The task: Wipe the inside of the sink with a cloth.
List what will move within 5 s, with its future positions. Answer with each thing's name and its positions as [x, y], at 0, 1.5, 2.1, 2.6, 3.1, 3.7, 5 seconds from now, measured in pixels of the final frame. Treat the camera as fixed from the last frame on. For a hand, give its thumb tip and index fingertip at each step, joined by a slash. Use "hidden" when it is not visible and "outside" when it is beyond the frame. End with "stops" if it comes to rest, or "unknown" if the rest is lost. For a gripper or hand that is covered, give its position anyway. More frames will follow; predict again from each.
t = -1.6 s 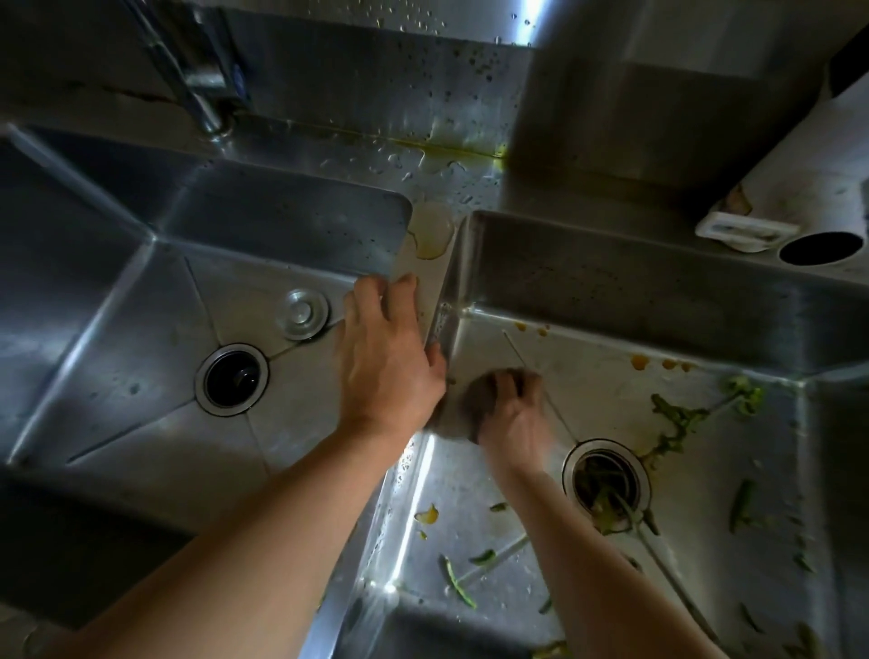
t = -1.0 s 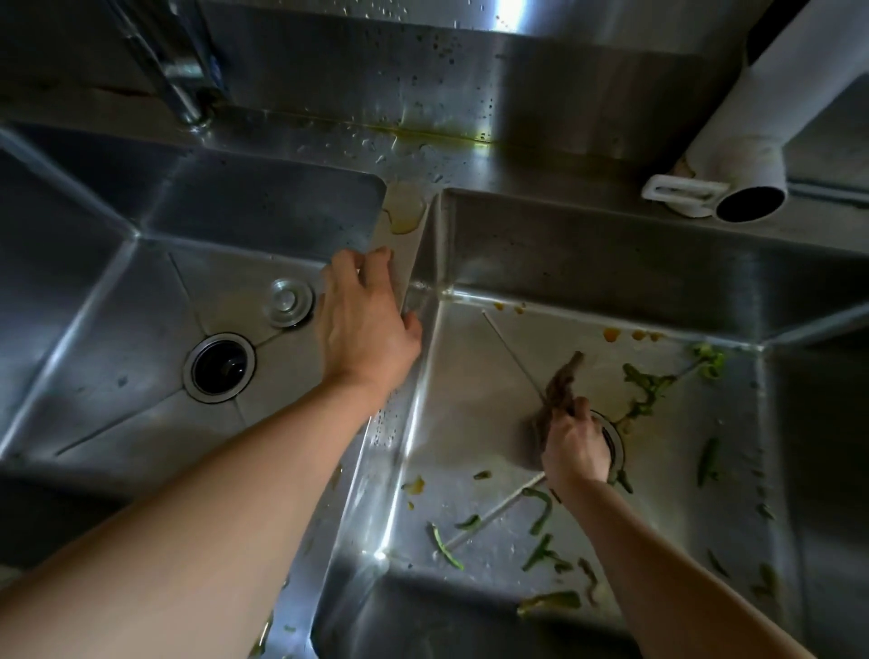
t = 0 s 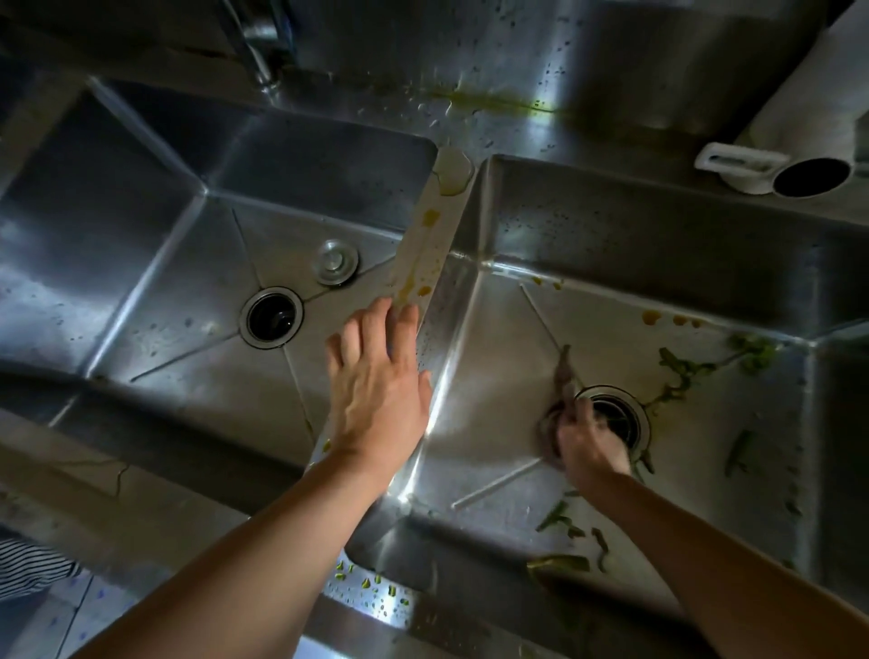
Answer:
brown cloth: [557, 414] [591, 553] [562, 482] [674, 555] [625, 491] [681, 510] [750, 570]
left hand: [420, 379]/[403, 313] [494, 415]/[522, 366] [486, 462]/[532, 442] [506, 460]/[551, 418] [505, 457]/[554, 417] [516, 461]/[567, 420] [746, 573]/[775, 542]
right hand: [572, 425]/[569, 411] [606, 556]/[574, 533] [577, 496]/[560, 477] [703, 586]/[653, 545] [661, 522]/[651, 507] [701, 518]/[690, 484] outside

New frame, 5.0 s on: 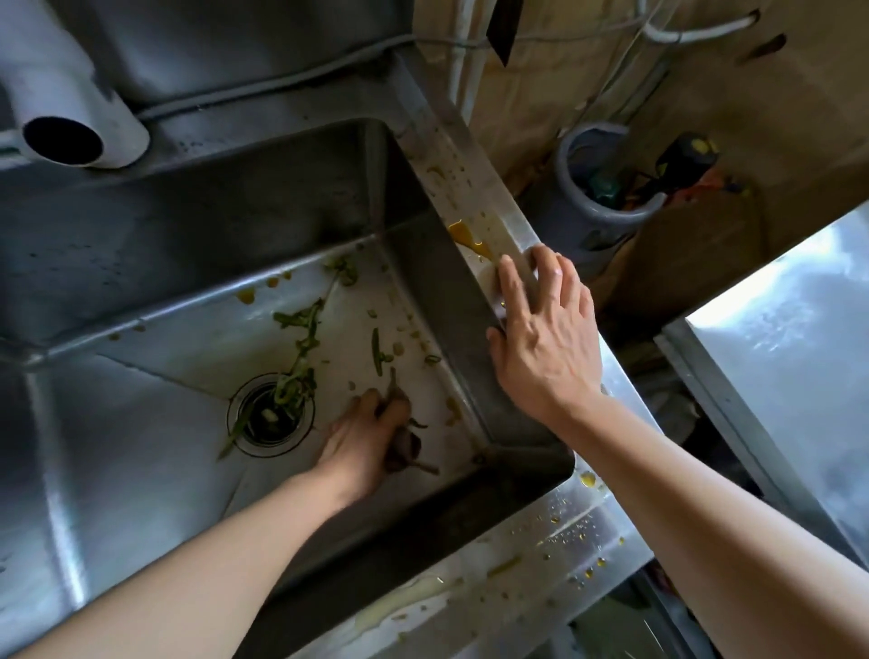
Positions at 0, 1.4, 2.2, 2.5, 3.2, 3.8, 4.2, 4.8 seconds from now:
brown cloth: [401, 442] [441, 419] [404, 398] [444, 361] [467, 439] [376, 422] [397, 366] [364, 348]
left hand: [399, 447]/[404, 407] [450, 428]/[456, 389] [413, 404]/[395, 369] [450, 357]/[435, 327] [469, 440]/[466, 424] [384, 416]/[363, 397] [403, 371]/[381, 344] [370, 341]/[349, 323]
right hand: [490, 327]/[512, 259] [486, 325]/[513, 258] [490, 326]/[514, 261] [488, 324]/[512, 257] [491, 323]/[512, 257] [492, 323]/[514, 258] [464, 304]/[497, 230] [447, 243]/[470, 168]

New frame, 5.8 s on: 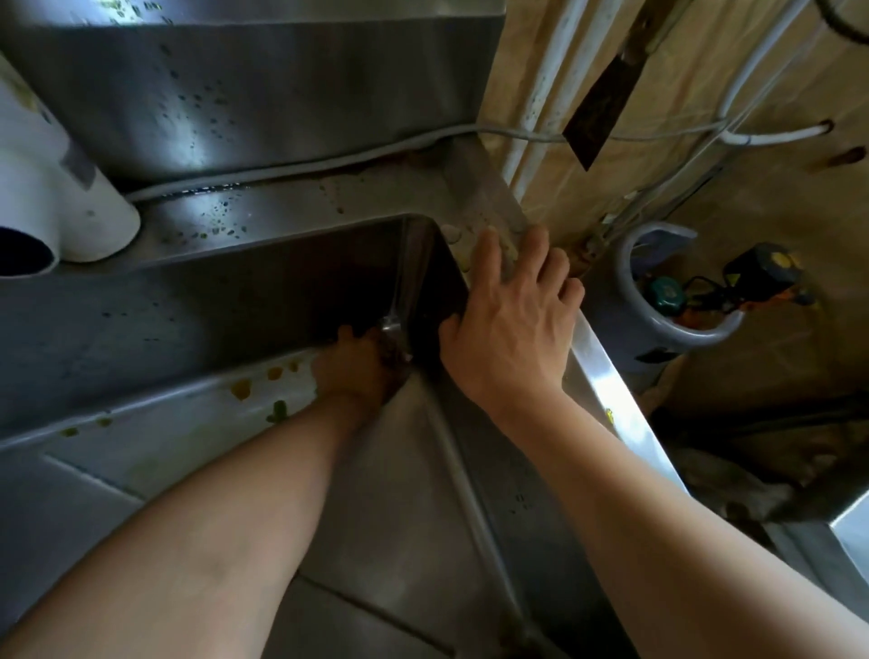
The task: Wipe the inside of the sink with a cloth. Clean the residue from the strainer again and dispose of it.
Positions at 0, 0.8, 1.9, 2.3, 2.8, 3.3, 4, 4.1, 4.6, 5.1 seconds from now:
brown cloth: [392, 356] [296, 369] [405, 354] [330, 484] [212, 469] [236, 499] [232, 537] [244, 542] [142, 542] [136, 549]
left hand: [397, 364]/[377, 340] [283, 377]/[266, 353] [409, 360]/[395, 342] [319, 469]/[310, 454] [157, 478]/[169, 435] [195, 510]/[208, 488] [177, 549]/[200, 533] [182, 554]/[206, 545] [63, 577]/[90, 551] [77, 582]/[99, 526]
right hand: [457, 312]/[494, 229] [452, 315]/[493, 235] [454, 312]/[490, 232] [454, 316]/[494, 238] [407, 347]/[432, 252] [307, 464]/[306, 397] [331, 522]/[310, 471] [328, 521]/[306, 470] [279, 556]/[282, 523] [274, 586]/[270, 559]

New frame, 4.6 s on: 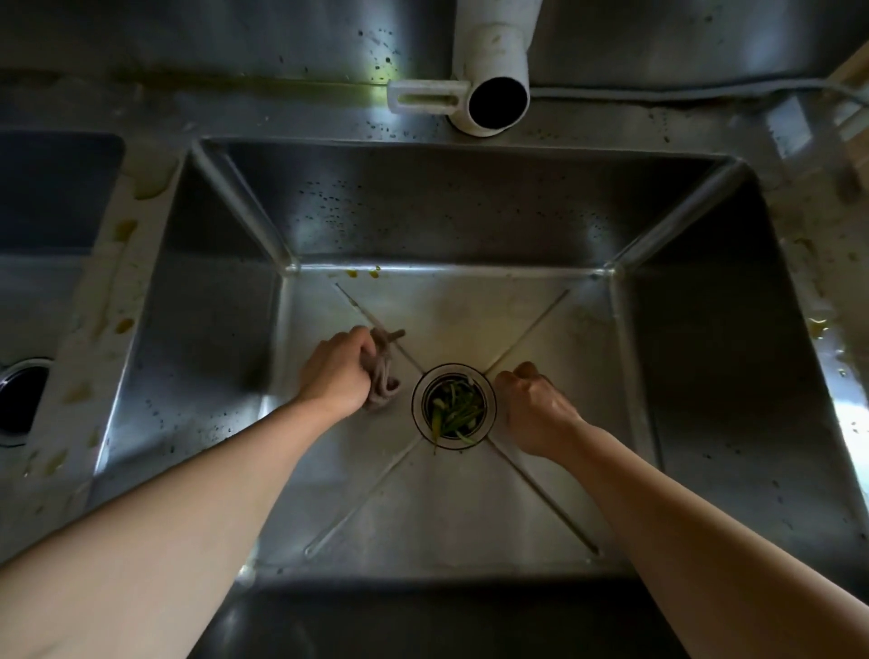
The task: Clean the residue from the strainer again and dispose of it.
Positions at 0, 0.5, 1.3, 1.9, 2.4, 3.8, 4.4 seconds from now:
brown cloth: [382, 370] [379, 373] [350, 379] stops
left hand: [356, 366]/[373, 355] [370, 370]/[383, 341] [397, 393]/[410, 374] [402, 396]/[416, 380] [437, 383]/[469, 360] [436, 397]/[474, 373] [415, 401]/[443, 377]
right hand: [499, 411]/[496, 391] [481, 433]/[472, 417] [473, 427]/[465, 409] stops

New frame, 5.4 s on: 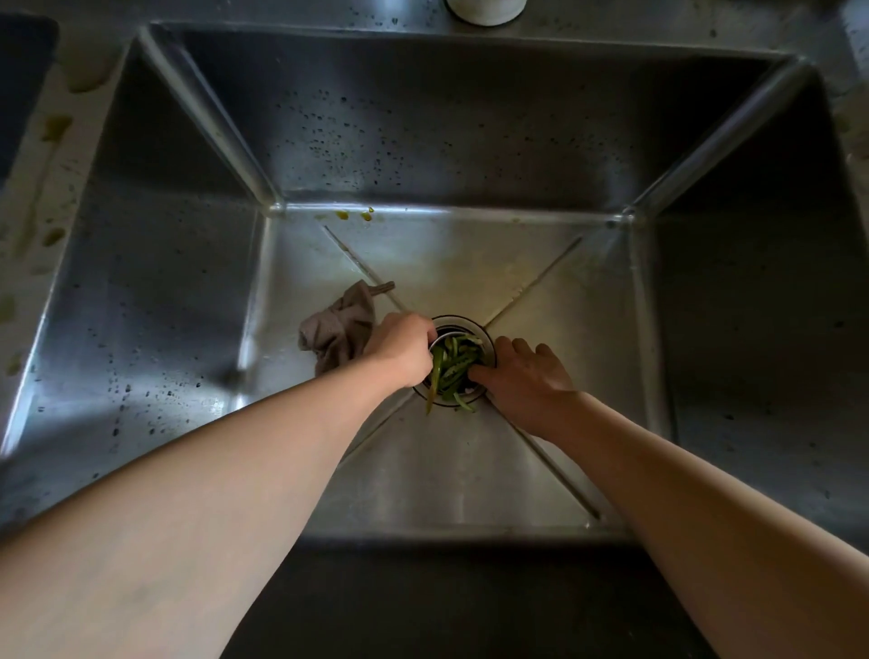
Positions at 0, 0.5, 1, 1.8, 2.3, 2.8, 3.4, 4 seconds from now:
metal strainer basket: [455, 361] [458, 357] [496, 325] [706, 382] outside hidden outside outside
green vegetable scraps: [452, 367] [454, 361] [484, 328] [641, 348] [777, 493] outside outside outside
left hand: [422, 348]/[433, 339] [434, 348]/[436, 342] [463, 318]/[467, 307] [637, 322]/[656, 327] [840, 460]/[826, 515] outside outside outside
right hand: [472, 383]/[463, 366] [493, 378]/[472, 356] [522, 379]/[548, 298] [597, 431]/[725, 335] [709, 656]/outside unknown

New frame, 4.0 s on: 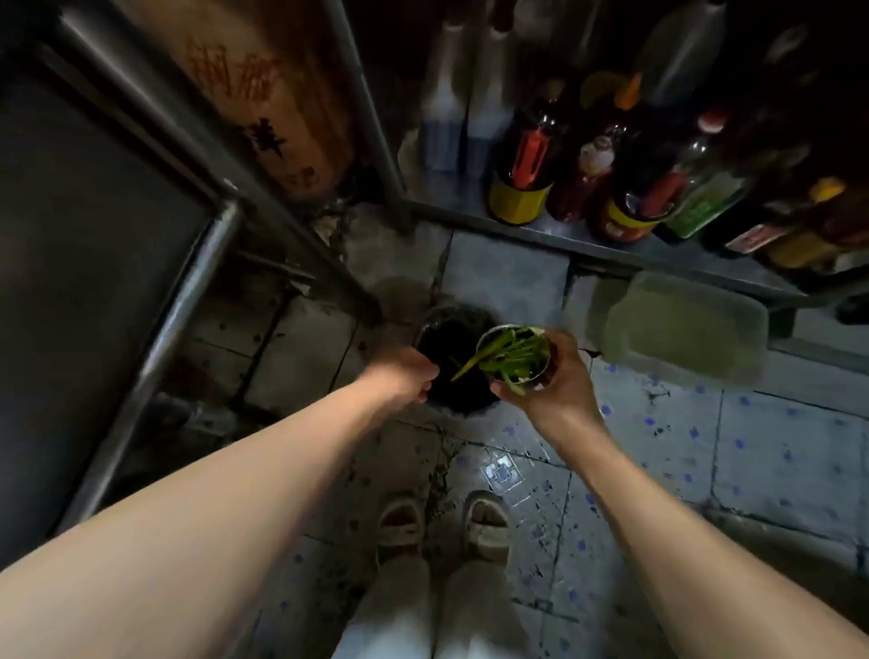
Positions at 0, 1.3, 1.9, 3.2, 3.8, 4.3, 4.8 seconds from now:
metal strainer basket: [515, 357] hidden hidden [499, 210] hidden hidden outside
green vegetable scraps: [512, 356] [454, 365] [454, 365] [454, 365] hidden hidden hidden
left hand: [432, 368]/[434, 372] [422, 376]/[410, 362] [428, 374]/[401, 357] [367, 226]/[371, 217] unknown
right hand: [486, 387]/[524, 335] [459, 385]/[463, 353] [467, 388]/[477, 358] [450, 367]/[508, 107] unknown

